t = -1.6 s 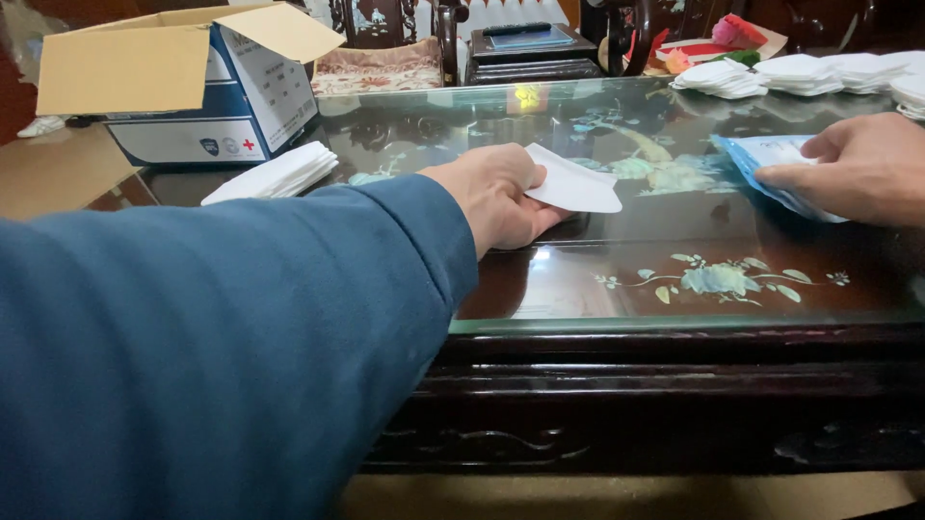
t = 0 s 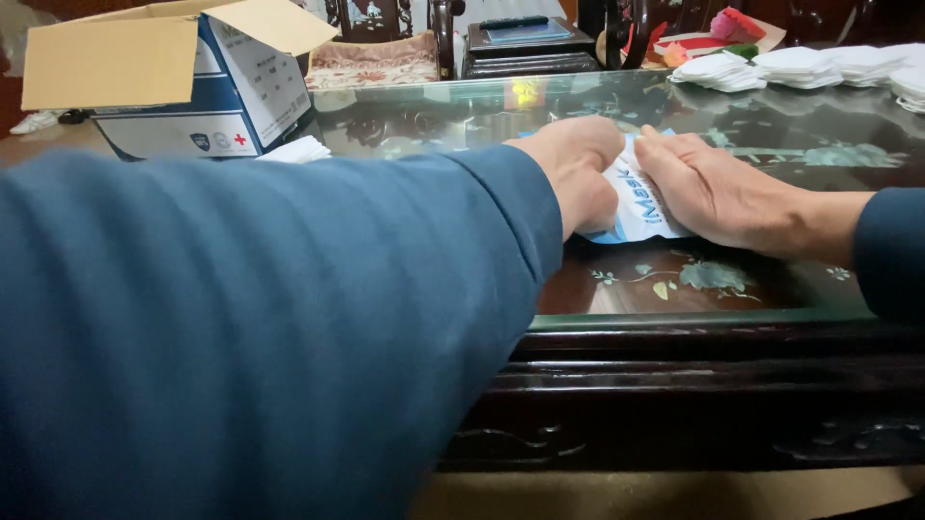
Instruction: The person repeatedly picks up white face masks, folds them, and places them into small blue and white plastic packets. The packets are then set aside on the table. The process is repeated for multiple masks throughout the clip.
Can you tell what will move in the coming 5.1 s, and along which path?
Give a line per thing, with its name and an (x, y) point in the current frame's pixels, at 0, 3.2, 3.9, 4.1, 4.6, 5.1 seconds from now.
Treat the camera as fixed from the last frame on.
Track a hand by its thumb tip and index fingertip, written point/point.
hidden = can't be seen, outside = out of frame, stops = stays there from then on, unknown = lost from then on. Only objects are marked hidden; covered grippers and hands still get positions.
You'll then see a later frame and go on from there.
blue and white plastic packet: (636, 195) hidden hidden hidden hidden (784, 157)
white face mask: hidden (572, 135) (568, 141) (573, 140) (557, 155) (560, 170)
left hand: (599, 212)/(595, 191) (536, 112)/(537, 133) (553, 173)/(565, 178) (550, 174)/(560, 169) (536, 123)/(544, 131) (537, 161)/(529, 151)
right hand: (633, 139)/(637, 172) (577, 128)/(579, 141) (584, 157)/(577, 166) (621, 145)/(579, 162) (578, 161)/(583, 163) (735, 157)/(808, 141)

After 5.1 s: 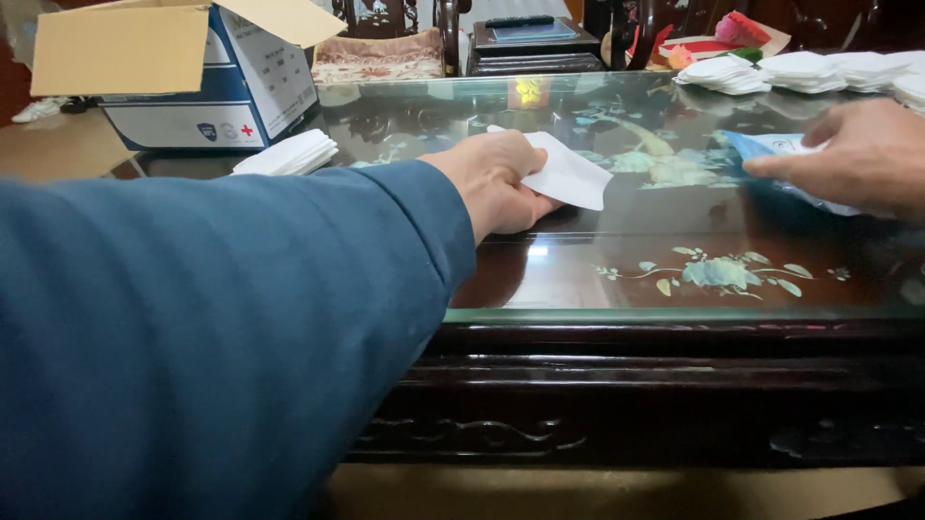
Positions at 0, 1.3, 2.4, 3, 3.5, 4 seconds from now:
blue and white plastic packet: (788, 163) (630, 188) (662, 202) (647, 211) (630, 178) (784, 169)
white face mask: (564, 170) (577, 149) hidden hidden hidden hidden
left hand: (541, 161)/(534, 151) (556, 72)/(625, 116) (589, 191)/(591, 183) (526, 177)/(559, 225) (490, 174)/(497, 179) (399, 147)/(396, 142)
right hand: (739, 162)/(813, 148) (635, 118)/(652, 193) (661, 127)/(650, 122) (637, 140)/(642, 124) (619, 172)/(627, 156) (792, 166)/(804, 192)

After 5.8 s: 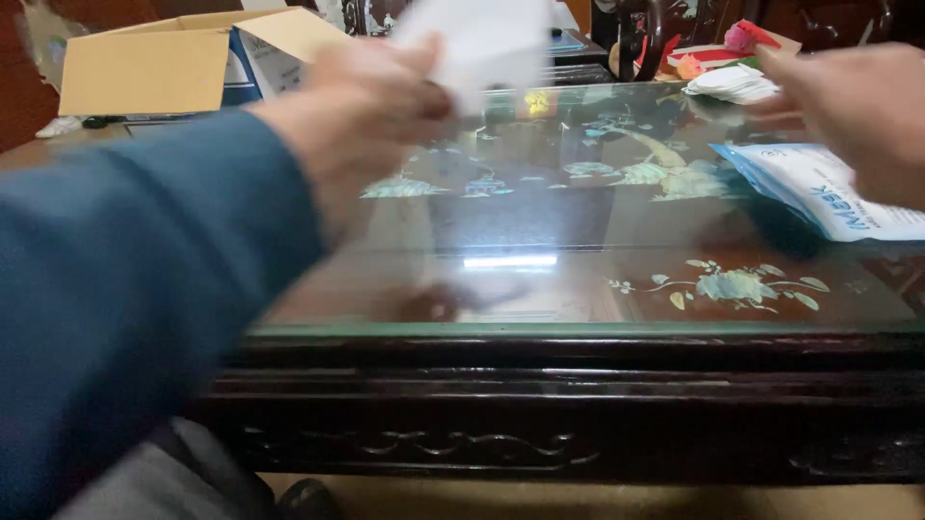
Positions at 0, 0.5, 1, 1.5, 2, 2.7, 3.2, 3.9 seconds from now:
blue and white plastic packet: (817, 189) (817, 189) (817, 189) (817, 189) (785, 183) (675, 171) (638, 198) (661, 207)
white face mask: (484, 43) (586, 168) (583, 138) (577, 172) (581, 184) (633, 177) (587, 172) hidden
left hand: (436, 34)/(435, 75) (567, 174)/(583, 177) (566, 181)/(582, 180) (494, 105)/(568, 151) (559, 177)/(556, 167) (597, 155)/(611, 149) (563, 115)/(604, 139) (586, 229)/(610, 218)
right hand: (806, 133)/(756, 55) (600, 165)/(593, 174) (611, 168)/(596, 170) (613, 165)/(605, 176) (740, 162)/(789, 145) (705, 151)/(698, 205) (644, 122)/(670, 173) (660, 143)/(650, 211)

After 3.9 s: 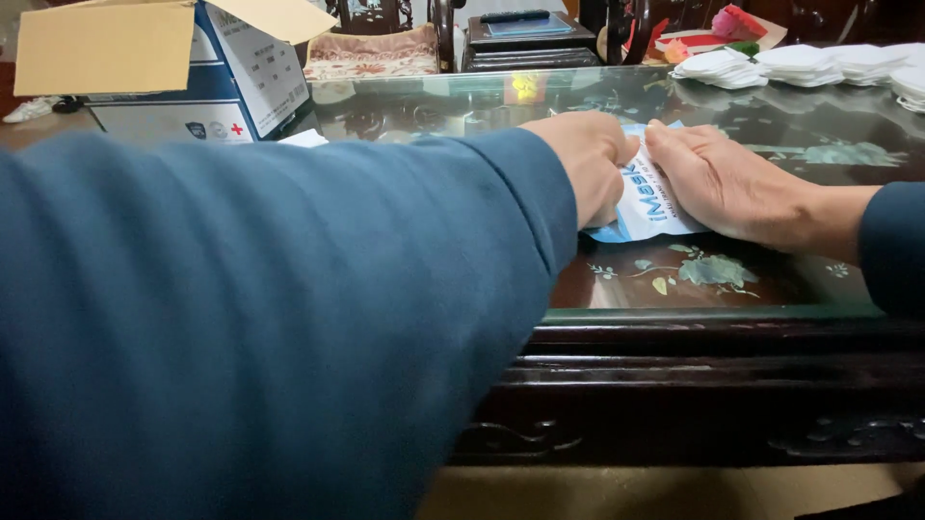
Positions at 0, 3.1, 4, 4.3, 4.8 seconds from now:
blue and white plastic packet: (640, 188) hidden (886, 130) (852, 139) (811, 149)
white face mask: hidden (576, 128) (579, 109) (577, 166) (567, 158)
left hand: (568, 214)/(593, 203) (563, 95)/(572, 118) (557, 175)/(565, 172) (542, 149)/(561, 160) (541, 159)/(545, 151)
right hand: (641, 124)/(631, 194) (584, 129)/(583, 135) (586, 163)/(571, 169) (593, 157)/(579, 162) (638, 111)/(635, 133)

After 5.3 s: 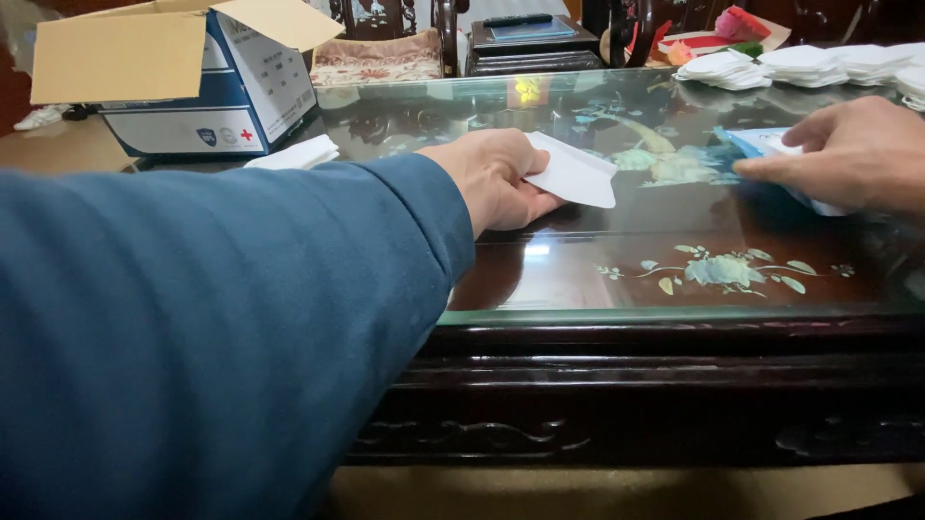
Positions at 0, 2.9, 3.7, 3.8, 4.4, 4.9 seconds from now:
blue and white plastic packet: (781, 156) (629, 189) (785, 167) (785, 166) (783, 169) (817, 175)
white face mask: hidden (293, 161) (293, 161) (293, 161) (281, 154) (525, 9)
left hand: (544, 162)/(544, 161) (515, 163)/(509, 170) (284, 150)/(231, 157) (276, 179)/(218, 178) (278, 189)/(235, 166) (462, 47)/(449, 48)
right hand: (728, 163)/(792, 148) (627, 170)/(644, 182) (799, 154)/(827, 191) (799, 151)/(825, 190) (797, 153)/(828, 189) outside/(678, 23)

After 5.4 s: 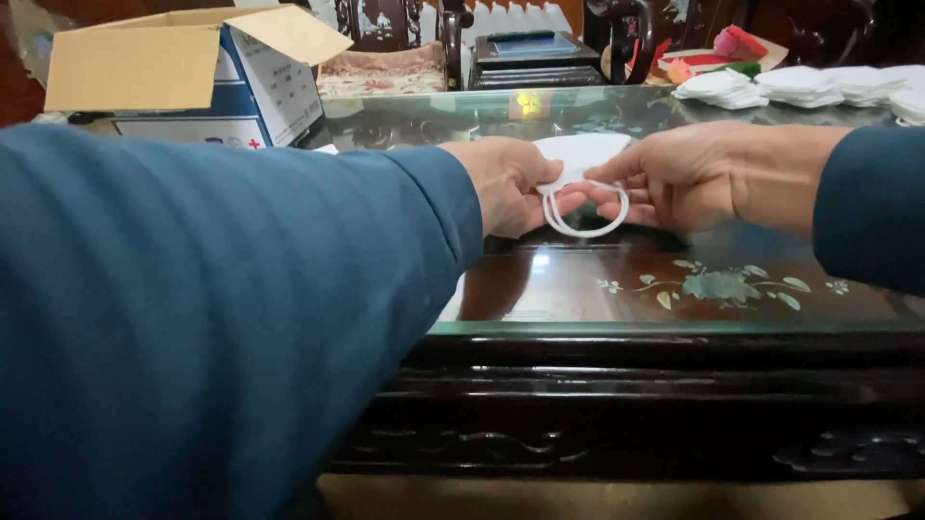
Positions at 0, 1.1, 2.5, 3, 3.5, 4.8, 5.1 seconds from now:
blue and white plastic packet: hidden hidden (661, 181) (651, 192) (650, 207) (618, 203) (707, 188)
white face mask: (581, 155) (580, 180) (605, 185) (606, 172) hidden hidden hidden
left hand: (559, 169)/(567, 179) (555, 137)/(567, 157) (588, 172)/(591, 159) (610, 92)/(646, 136) (599, 229)/(601, 204) (503, 156)/(520, 169) (468, 181)/(478, 176)
right hand: (584, 175)/(581, 187) (592, 173)/(597, 174) (645, 157)/(649, 188) (657, 134)/(673, 204) (655, 143)/(669, 201) (619, 189)/(632, 208) (721, 181)/(739, 177)

